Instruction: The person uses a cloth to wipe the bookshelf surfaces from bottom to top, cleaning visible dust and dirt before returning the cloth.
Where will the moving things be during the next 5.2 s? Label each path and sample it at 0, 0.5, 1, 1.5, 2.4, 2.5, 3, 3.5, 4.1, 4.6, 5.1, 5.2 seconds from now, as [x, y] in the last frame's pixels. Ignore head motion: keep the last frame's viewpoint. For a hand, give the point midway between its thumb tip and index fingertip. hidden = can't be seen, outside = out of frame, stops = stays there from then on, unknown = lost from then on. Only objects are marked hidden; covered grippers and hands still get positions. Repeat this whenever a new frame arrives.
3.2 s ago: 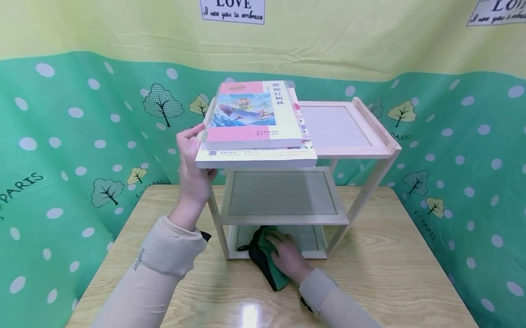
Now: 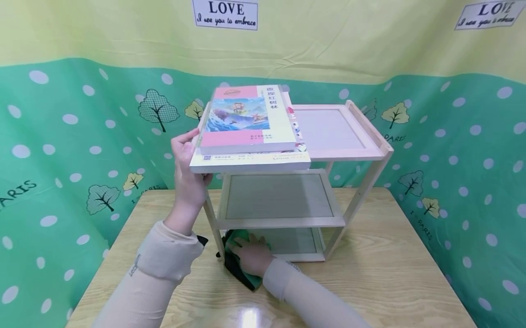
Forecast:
green and black cleaning cloth: [242, 259] [242, 261] [243, 263] [247, 264] [256, 265] [257, 265] [262, 266] [266, 266] [270, 267] [272, 267] [277, 267] [277, 267]
right hand: [230, 253] [232, 255] [235, 256] [241, 256] [249, 257] [249, 257] [256, 258] [261, 260] [264, 259] [268, 260] [273, 260] [273, 259]

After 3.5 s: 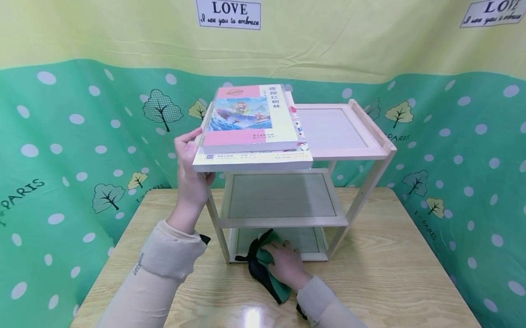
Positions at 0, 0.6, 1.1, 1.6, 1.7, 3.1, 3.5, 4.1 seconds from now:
green and black cleaning cloth: [269, 265] [272, 266] [275, 266] [280, 266] [280, 266] [294, 265] [298, 265] [302, 263]
right hand: [264, 259] [267, 258] [270, 259] [275, 259] [276, 258] [291, 257] [296, 256] [300, 255]

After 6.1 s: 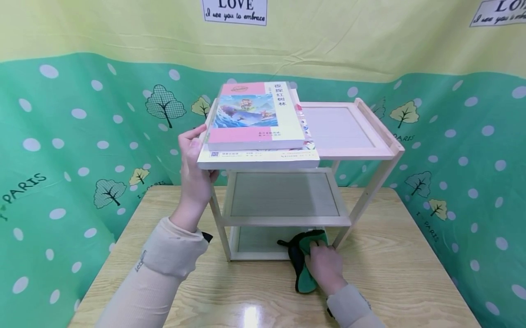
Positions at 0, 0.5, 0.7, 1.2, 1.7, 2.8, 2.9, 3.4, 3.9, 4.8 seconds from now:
green and black cleaning cloth: [308, 260] [307, 261] [306, 262] [301, 263] [294, 264] [282, 264] [280, 264] [275, 264] [269, 264] [260, 263]
right hand: [309, 258] [309, 258] [307, 259] [301, 261] [295, 262] [282, 261] [281, 262] [277, 261] [271, 260] [259, 256]

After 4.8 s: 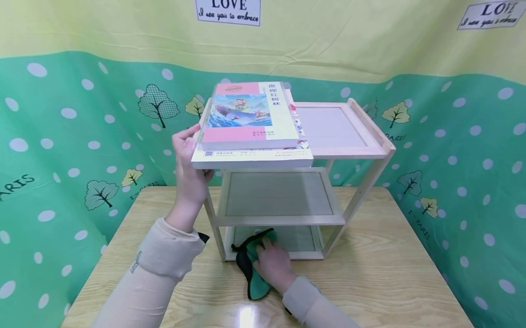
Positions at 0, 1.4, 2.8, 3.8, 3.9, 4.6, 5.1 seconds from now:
green and black cleaning cloth: [256, 262] [247, 265] [252, 270] [257, 266] [258, 266] [264, 272] [264, 272]
right hand: [254, 256] [242, 259] [247, 263] [250, 265] [252, 265] [257, 273] [257, 274]

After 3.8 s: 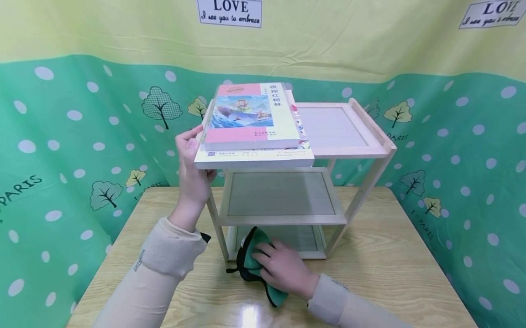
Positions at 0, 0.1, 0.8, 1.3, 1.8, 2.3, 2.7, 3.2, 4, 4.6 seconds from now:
green and black cleaning cloth: [259, 265] [260, 265] [266, 271] [266, 271] [264, 269] [273, 239] [286, 216] [292, 211] [286, 213] [287, 214]
right hand: [252, 264] [254, 265] [259, 272] [259, 273] [258, 270] [269, 237] [282, 213] [290, 200] [278, 202] [280, 205]

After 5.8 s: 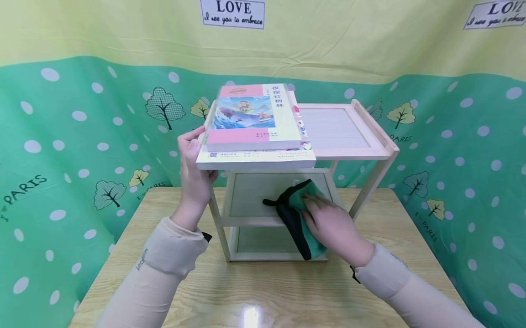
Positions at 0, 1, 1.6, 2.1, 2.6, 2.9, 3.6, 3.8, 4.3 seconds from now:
green and black cleaning cloth: [304, 217] [315, 215] [311, 217] [303, 216] [296, 216] [293, 216] [287, 216] [284, 216] [278, 216]
right hand: [300, 207] [315, 205] [307, 206] [298, 206] [289, 206] [284, 206] [279, 206] [276, 206] [271, 206]

